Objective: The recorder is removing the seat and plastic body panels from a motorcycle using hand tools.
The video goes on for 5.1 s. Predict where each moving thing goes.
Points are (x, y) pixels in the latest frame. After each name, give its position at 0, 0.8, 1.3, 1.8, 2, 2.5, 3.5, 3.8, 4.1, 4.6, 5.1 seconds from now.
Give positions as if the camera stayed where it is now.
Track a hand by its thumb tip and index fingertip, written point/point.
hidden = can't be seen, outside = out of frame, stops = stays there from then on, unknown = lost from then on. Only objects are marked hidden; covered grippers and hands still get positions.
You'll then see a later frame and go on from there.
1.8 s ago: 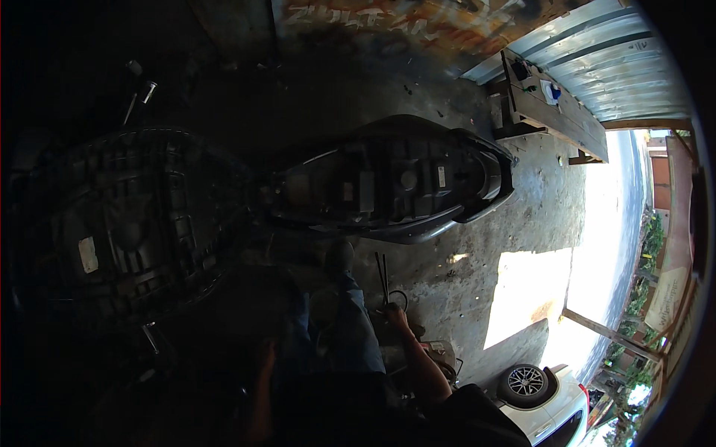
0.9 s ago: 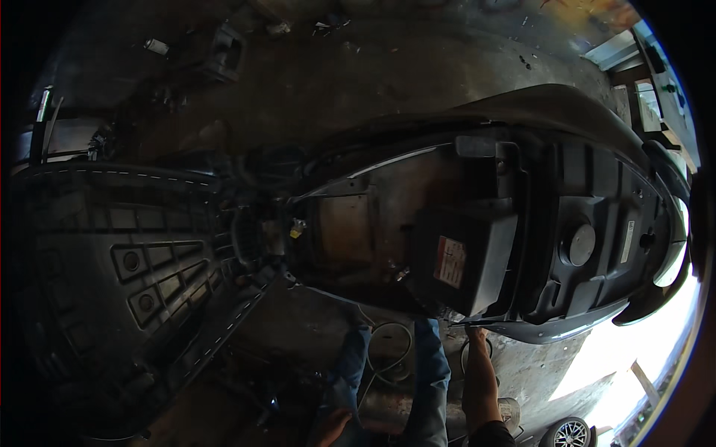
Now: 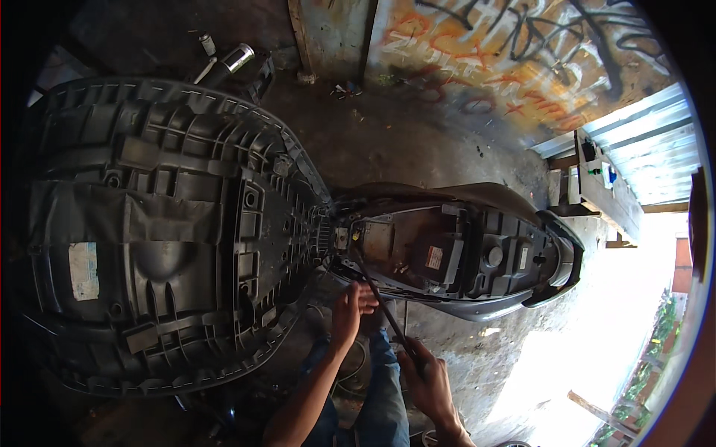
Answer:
T-handle socket wrench: (392, 320) (385, 288) (373, 264) (351, 255) (354, 257) (346, 275) (342, 265) (360, 259) (347, 264) (346, 248) (350, 261)
left hand: (353, 286)/(371, 291) (354, 273)/(359, 271) (381, 256)/(388, 251) (355, 217)/(364, 250) (358, 221)/(363, 255) (310, 239)/(328, 264) (357, 252)/(352, 238) (353, 253)/(356, 244) (346, 254)/(350, 252) (327, 281)/(328, 279) (357, 256)/(355, 253)
right hand: (405, 356)/(406, 343) (389, 295)/(394, 296) (356, 290)/(347, 294) (349, 280)/(349, 275) (352, 293)/(353, 274) (346, 300)/(343, 289) (324, 255)/(313, 270) (382, 241)/(364, 232) (364, 257)/(343, 266) (351, 267)/(367, 230) (369, 267)/(363, 234)

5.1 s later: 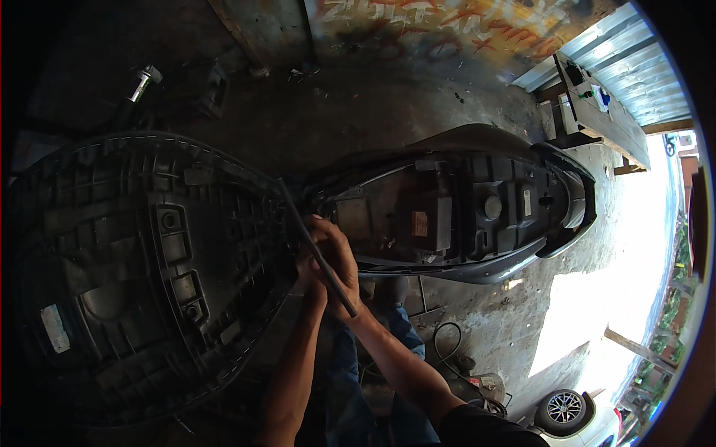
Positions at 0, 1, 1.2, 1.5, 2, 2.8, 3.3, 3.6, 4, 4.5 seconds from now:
T-handle socket wrench: (317, 250) (311, 296) (290, 297) (296, 285) (319, 266) (328, 235) (316, 221) (323, 236) (337, 205) (355, 215)
left hand: (332, 241)/(331, 238) (329, 255)/(321, 249) (302, 256)/(323, 233) (325, 252)/(328, 232) (338, 239)/(333, 235) (320, 232)/(327, 224) (336, 236)/(324, 219) (340, 238)/(321, 218) (335, 243)/(318, 216) (339, 246)/(320, 217)
right hand: (320, 258)/(313, 220) (327, 275)/(314, 251) (304, 300)/(301, 268) (294, 311)/(283, 278) (330, 249)/(314, 251) (319, 249)/(320, 223) (315, 231)/(301, 232) (319, 220)/(310, 229) (346, 202)/(332, 204) (348, 201)/(329, 221)

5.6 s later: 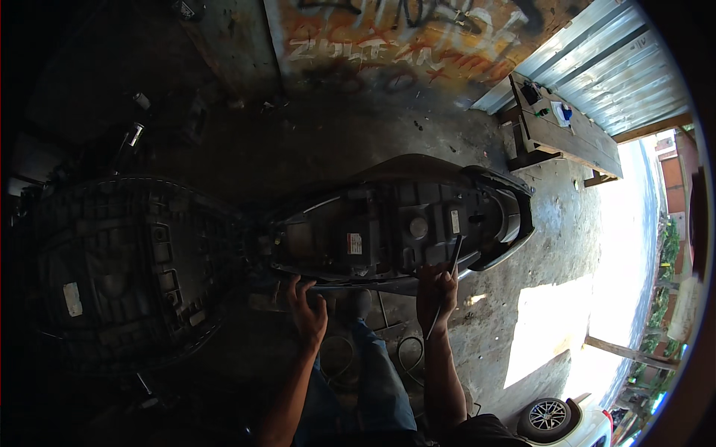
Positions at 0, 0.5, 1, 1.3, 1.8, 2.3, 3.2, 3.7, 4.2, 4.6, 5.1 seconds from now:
T-handle socket wrench: (445, 286) (424, 280) (427, 286) (434, 294) (418, 300) (427, 278) (412, 273) (396, 294) (409, 294) (392, 290) (383, 299)
black plastic battery cover with label: (360, 242) (359, 237) (358, 233) (349, 232) (331, 235) stops
left hand: (322, 295)/(314, 281) (370, 253)/(343, 219) (373, 247)/(353, 211) (367, 245)/(339, 216) (399, 246)/(396, 241) (438, 240)/(434, 265) (405, 272)/(402, 269) (411, 288)/(404, 281) (402, 271)/(397, 274) (386, 264)/(383, 264) (403, 260)/(400, 264)
right hand: (449, 275)/(441, 269) (423, 269)/(414, 268) (434, 272)/(413, 276) (438, 277)/(417, 285) (432, 294)/(409, 298) (423, 277)/(423, 274) (430, 255)/(456, 231) (371, 322)/(368, 301) (375, 337)/(375, 334) (414, 291)/(391, 305) (367, 319)/(367, 305)

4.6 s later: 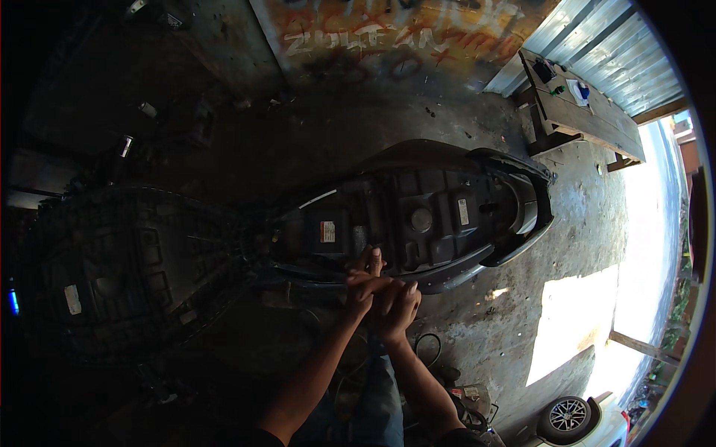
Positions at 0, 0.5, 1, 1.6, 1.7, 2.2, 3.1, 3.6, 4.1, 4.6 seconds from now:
T-handle socket wrench: (383, 291) (376, 300) (412, 252) (377, 293) (414, 276) (397, 265) (399, 269) (386, 256) (404, 276) (423, 200)
left hand: (381, 261)/(378, 260) (399, 255)/(397, 260) (405, 244)/(404, 255) (392, 250)/(393, 258) (392, 240)/(395, 257) (383, 265)/(382, 254) (388, 266)/(384, 252) (384, 271)/(382, 254) (387, 270)/(385, 253) (390, 265)/(383, 254)
right hand: (396, 294)/(376, 308) (355, 322)/(355, 307) (434, 280)/(406, 283) (353, 313)/(346, 300) (355, 309)/(352, 290) (400, 220)/(373, 253) (393, 267)/(416, 241) (391, 253)/(367, 266) (421, 259)/(403, 268) (433, 202)/(416, 207)

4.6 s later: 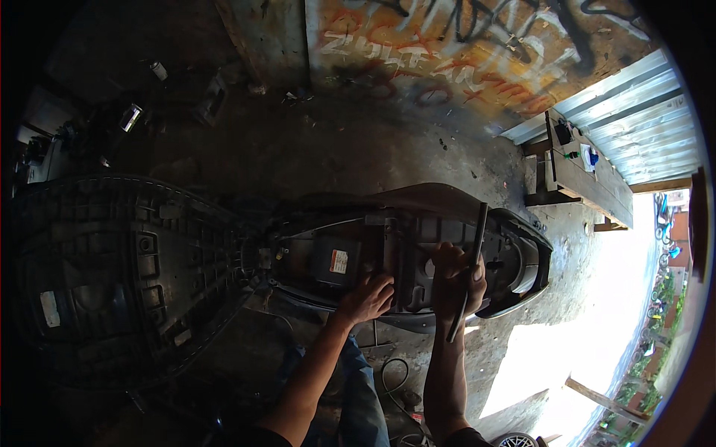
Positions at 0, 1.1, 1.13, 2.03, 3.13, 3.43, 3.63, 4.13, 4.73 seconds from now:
T-handle socket wrench: (468, 272) (450, 234) (449, 233) (404, 237) (438, 215) (436, 224) (454, 221) (454, 217) (444, 229)
right hand: (479, 278)/(457, 274) (453, 220)/(438, 242) (452, 218)/(439, 241) (370, 246)/(374, 223) (447, 221)/(420, 196) (446, 190)/(401, 203) (470, 217)/(465, 196) (461, 211)/(444, 203) (455, 219)/(438, 210)

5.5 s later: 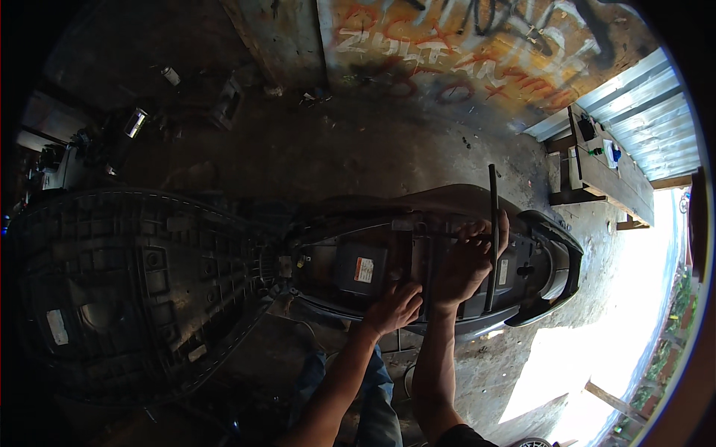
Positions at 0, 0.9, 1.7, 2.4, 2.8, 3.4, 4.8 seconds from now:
T-handle socket wrench: (488, 237) (476, 244) (476, 252) (476, 245) (468, 249) (492, 212) (477, 228)
right hand: (505, 246)/(489, 223) (454, 236)/(441, 239) (483, 209)/(480, 205) (517, 237)/(514, 228) (416, 261)/(401, 256) (507, 159)/(459, 181) (491, 242)/(490, 208)

